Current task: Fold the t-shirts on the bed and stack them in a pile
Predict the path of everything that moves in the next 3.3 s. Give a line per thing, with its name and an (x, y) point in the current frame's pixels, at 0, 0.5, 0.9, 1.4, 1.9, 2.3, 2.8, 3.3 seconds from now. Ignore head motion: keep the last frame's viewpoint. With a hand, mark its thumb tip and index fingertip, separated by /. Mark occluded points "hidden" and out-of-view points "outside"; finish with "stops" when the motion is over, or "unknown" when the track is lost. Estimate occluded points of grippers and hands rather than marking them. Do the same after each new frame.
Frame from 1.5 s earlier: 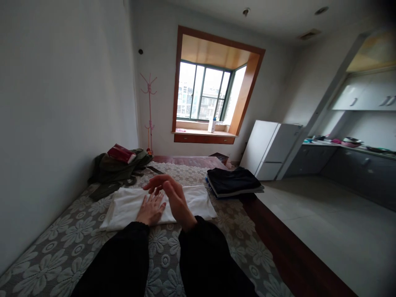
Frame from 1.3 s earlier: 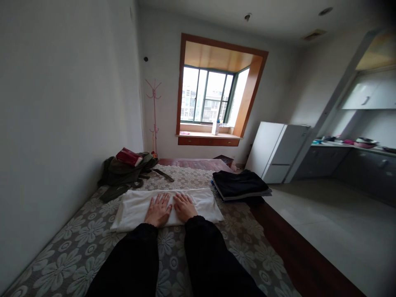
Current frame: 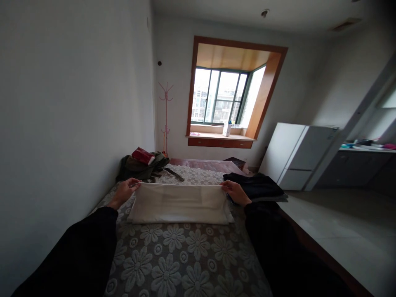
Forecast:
white t-shirt with dark print: (179, 203) (180, 234) (179, 239) (179, 231) (180, 234) stops
left hand: (142, 184)/(140, 185) (116, 242)/(114, 243) (143, 199)/(143, 198) (142, 197)/(144, 194) (141, 195)/(144, 191) (143, 199)/(147, 192) (144, 195)/(143, 188) (147, 197)/(150, 189)
right hand: (222, 187)/(220, 188) (253, 253)/(254, 256) (218, 200)/(216, 197) (219, 197)/(214, 195) (218, 196)/(214, 194) (216, 197)/(214, 193) (214, 196)/(212, 194) (211, 199)/(211, 200)

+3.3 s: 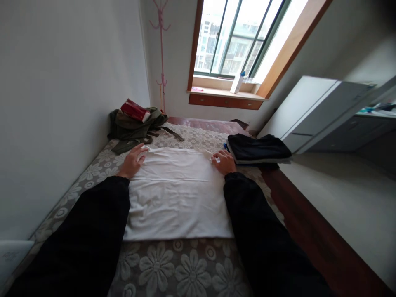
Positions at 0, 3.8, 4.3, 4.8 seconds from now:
white t-shirt with dark print: (178, 190) hidden hidden (184, 248)

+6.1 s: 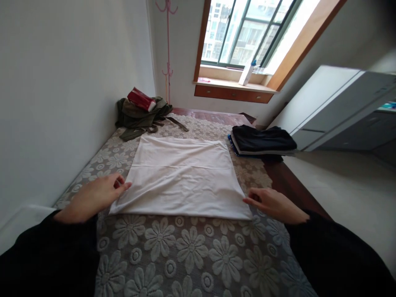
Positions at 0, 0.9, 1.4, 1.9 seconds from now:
white t-shirt with dark print: (183, 175) (182, 176) (180, 179) (179, 183)
left hand: (130, 184)/(121, 186) (119, 213)/(112, 212) (113, 217)/(107, 222) unknown
right hand: (243, 198)/(253, 204) (247, 220)/(251, 218) (256, 220)/(262, 225) (254, 234)/(271, 241)

